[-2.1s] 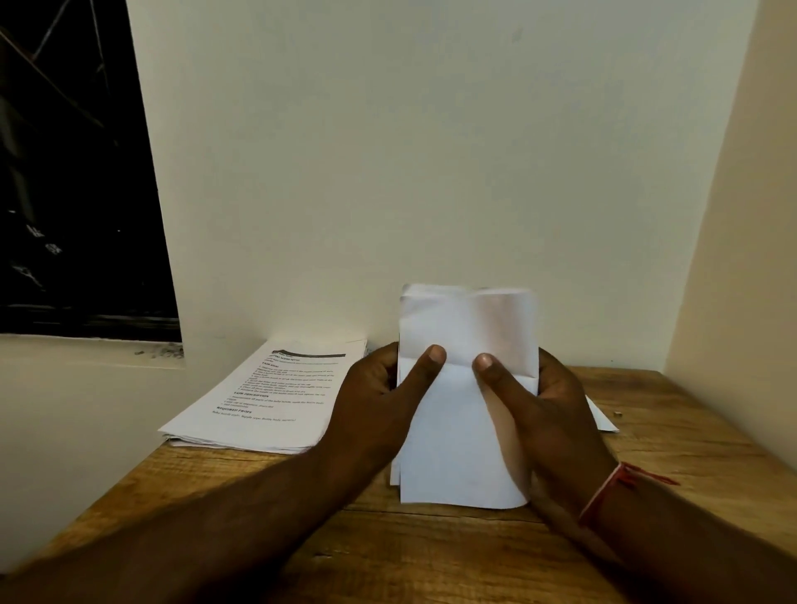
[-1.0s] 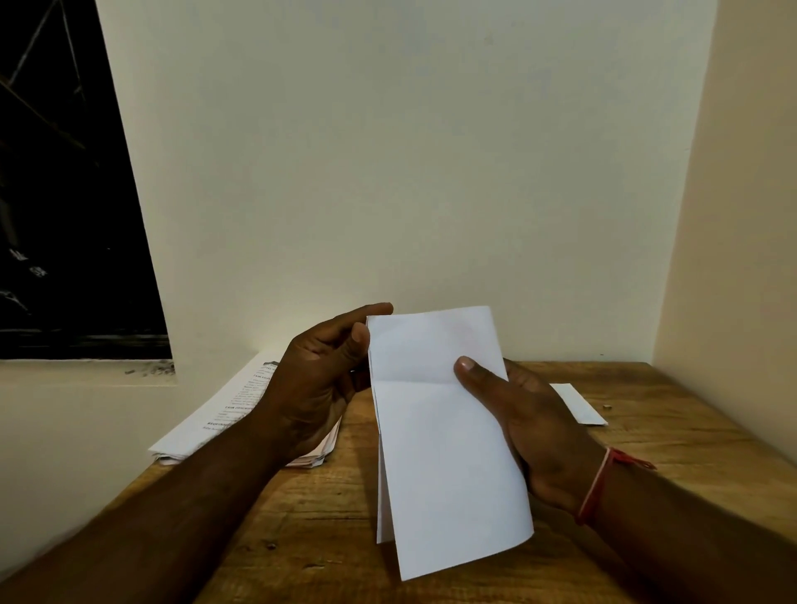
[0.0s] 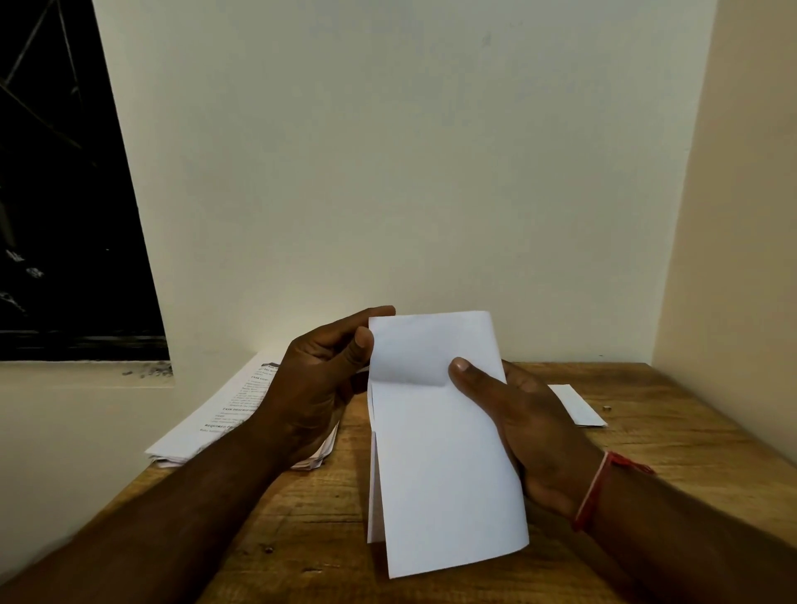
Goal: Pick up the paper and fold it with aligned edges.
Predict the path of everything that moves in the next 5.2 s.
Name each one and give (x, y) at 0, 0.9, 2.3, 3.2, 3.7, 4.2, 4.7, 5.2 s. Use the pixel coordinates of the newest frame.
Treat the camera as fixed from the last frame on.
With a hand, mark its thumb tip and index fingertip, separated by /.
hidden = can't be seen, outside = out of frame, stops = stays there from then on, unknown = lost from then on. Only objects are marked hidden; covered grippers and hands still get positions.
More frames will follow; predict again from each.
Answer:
white folded sheet of paper: (443, 438) (444, 442) (440, 407) (445, 426) (439, 426) (442, 379) (410, 357) (426, 375)
left hand: (371, 325)/(392, 308) (369, 336)/(389, 308) (411, 366)/(415, 358) (376, 323)/(390, 297) (387, 342)/(402, 321) (448, 379)/(412, 357) (401, 347)/(400, 349) (408, 342)/(417, 364)
right hand: (462, 364)/(448, 364) (459, 369)/(448, 364) (465, 368)/(459, 357) (463, 373)/(451, 354) (455, 381)/(456, 353) (461, 364)/(472, 334) (437, 402)/(455, 374) (448, 374)/(450, 349)

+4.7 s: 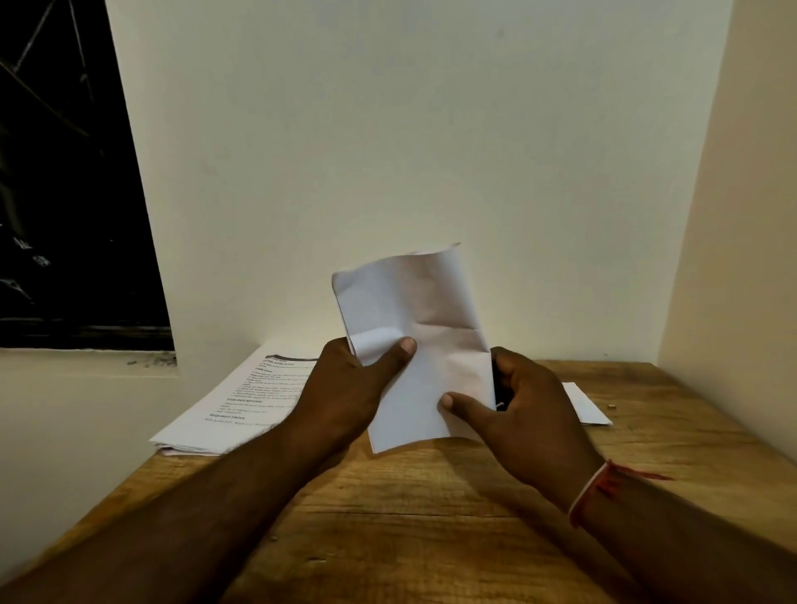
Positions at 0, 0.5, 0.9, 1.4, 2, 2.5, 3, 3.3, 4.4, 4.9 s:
white folded sheet of paper: (417, 351) (434, 369) (441, 388) (441, 394) (440, 374) (441, 376) (439, 374) (443, 372) (423, 370) (422, 369)
left hand: (409, 341)/(407, 342) (415, 336)/(424, 358) (421, 349)/(424, 361) (446, 371)/(421, 352) (442, 370)/(417, 353) (436, 381)/(422, 360) (439, 382)/(422, 359) (442, 378)/(425, 362) (423, 372)/(414, 363) (423, 367)/(414, 359)
right hand: (443, 397)/(462, 369) (455, 369)/(458, 343) (484, 349)/(476, 341) (463, 362)/(474, 349) (467, 355)/(463, 344) (468, 360)/(467, 345) (457, 368)/(466, 354) (457, 365)/(471, 353) (477, 386)/(467, 374) (499, 351)/(480, 348)

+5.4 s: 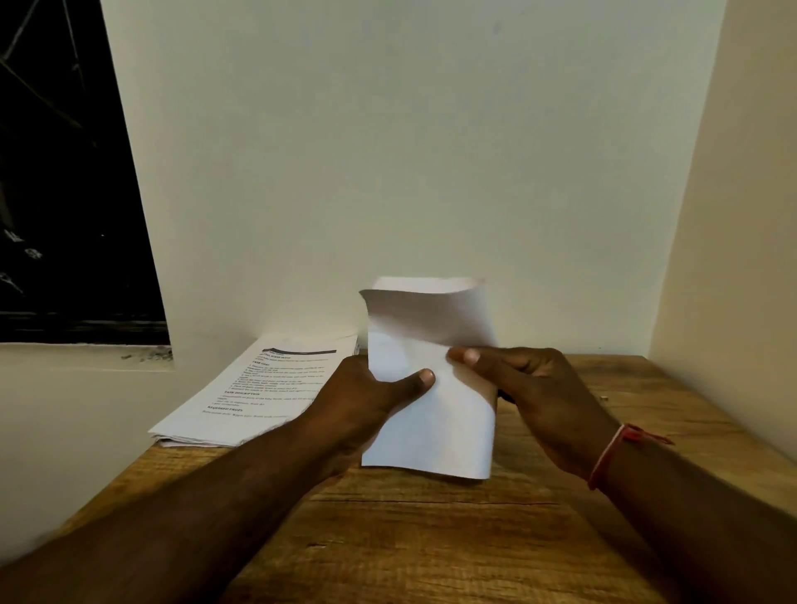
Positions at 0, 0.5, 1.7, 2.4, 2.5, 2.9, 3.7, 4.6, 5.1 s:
white folded sheet of paper: (431, 374) (439, 381) (411, 356) (392, 339) (395, 338) (442, 359) (435, 376) (438, 371) (382, 318)
left hand: (430, 373)/(420, 357) (437, 378)/(425, 361) (408, 357)/(404, 349) (391, 342)/(385, 335) (395, 343)/(392, 336) (376, 326)/(373, 318) (394, 372)/(386, 347) (388, 377)/(397, 351) (360, 343)/(350, 327)
right hand: (476, 353)/(459, 353) (501, 334)/(481, 329) (467, 388)/(450, 400) (471, 369)/(497, 403) (477, 354)/(491, 372) (496, 342)/(500, 338) (483, 378)/(483, 353) (498, 360)/(486, 341) (460, 411)/(467, 381)

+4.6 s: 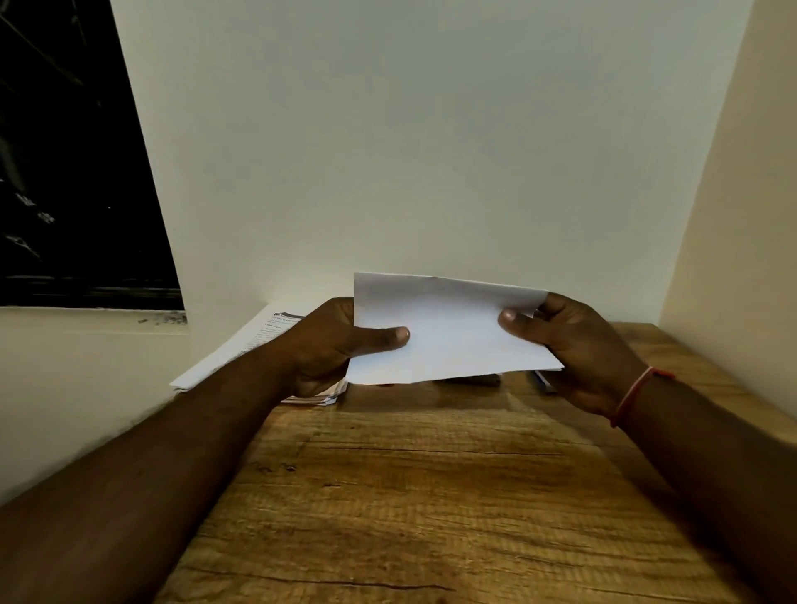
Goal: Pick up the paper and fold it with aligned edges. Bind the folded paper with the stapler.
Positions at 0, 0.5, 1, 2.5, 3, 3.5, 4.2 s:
white folded sheet of paper: (448, 330) (393, 280) (387, 275) (405, 277) (442, 281) (436, 290) (432, 297)
small blue and silver stapler: (471, 380) (471, 380) (480, 350) (462, 359) (430, 367) (501, 322) (518, 335)
left hand: (398, 336)/(407, 311) (371, 303)/(360, 289) (367, 299)/(356, 287) (384, 291)/(368, 285) (400, 295)/(390, 288) (403, 302)/(386, 294) (407, 305)/(389, 290)
right hand: (508, 319)/(497, 301) (468, 370)/(476, 342) (474, 346)/(465, 338) (457, 334)/(443, 357) (438, 353)/(423, 369) (503, 304)/(496, 318) (508, 312)/(494, 324)

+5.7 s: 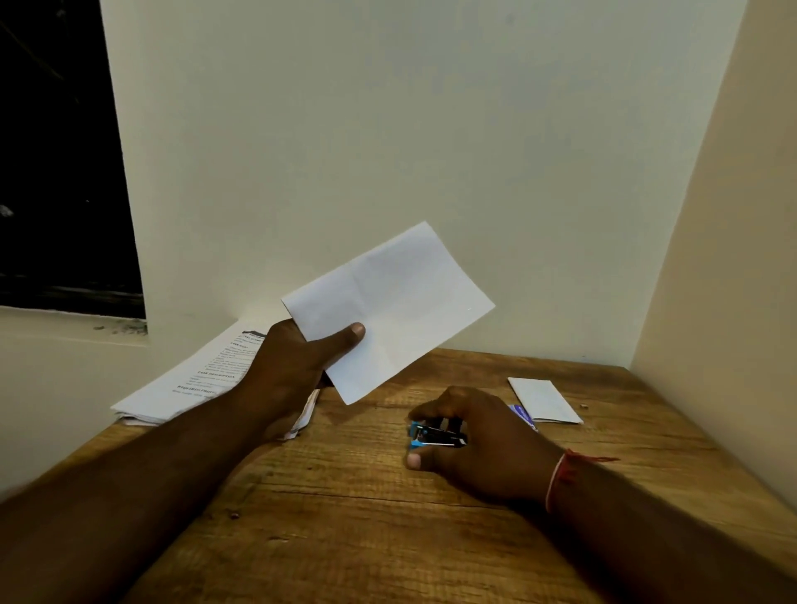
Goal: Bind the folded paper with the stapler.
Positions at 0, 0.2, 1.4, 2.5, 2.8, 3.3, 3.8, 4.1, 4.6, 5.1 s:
white folded sheet of paper: (386, 311) (395, 321) (386, 392) (408, 362) (413, 358) (412, 366) (404, 366) (405, 367) (430, 362) (433, 388)
small blue and silver stapler: (440, 436) (454, 443) stops
left hand: (357, 331)/(347, 313) (367, 338)/(356, 315) (417, 327)/(418, 341) (442, 355)/(434, 346) (449, 362)/(449, 352) (442, 362)/(440, 354) (441, 350)/(436, 346) (433, 342)/(431, 340) (421, 363)/(421, 316) (429, 392)/(429, 318)
right hand: (405, 455)/(408, 415) (433, 366)/(426, 362) (412, 385)/(427, 317) (443, 352)/(451, 326) (455, 343)/(455, 321) (471, 336)/(458, 333) (452, 348)/(447, 350) (452, 350)/(444, 357) (455, 349)/(478, 304) (441, 362)/(437, 363)

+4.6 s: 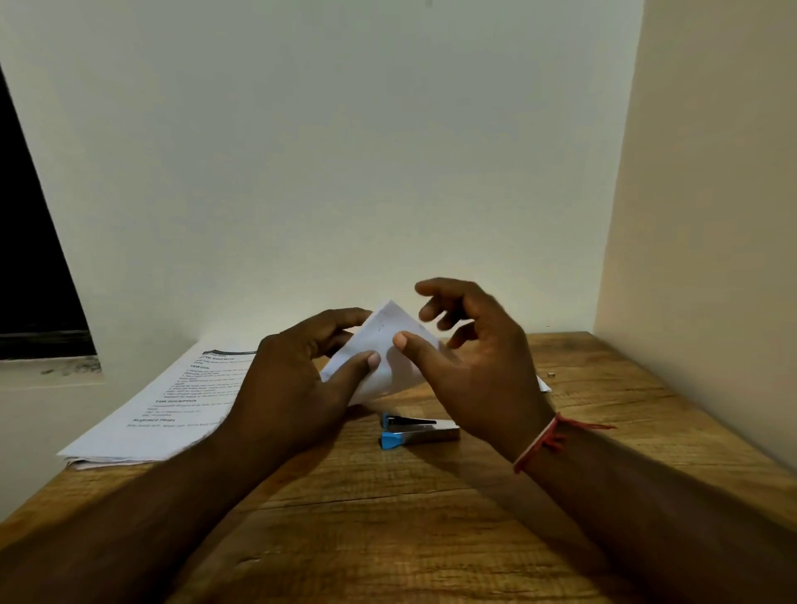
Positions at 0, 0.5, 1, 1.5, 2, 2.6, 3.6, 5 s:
white folded sheet of paper: (384, 355) (391, 380) (376, 353) (367, 345) (370, 327) (339, 299) (342, 279) (363, 291)
small blue and silver stapler: (418, 431) (418, 431) (418, 431) (418, 431) (418, 431) (418, 431) (409, 365) (419, 353)
left hand: (375, 357)/(370, 310) (387, 384)/(378, 311) (357, 368)/(363, 361) (394, 400)/(361, 309) (336, 357)/(337, 341) (320, 336)/(311, 324) (326, 327)/(318, 312) (340, 335)/(334, 320)
right hand: (406, 338)/(423, 290) (395, 353)/(392, 355) (447, 299)/(438, 312) (432, 348)/(430, 339) (445, 336)/(441, 326) (405, 372)/(419, 359) (406, 361)/(401, 339) (418, 346)/(409, 343)

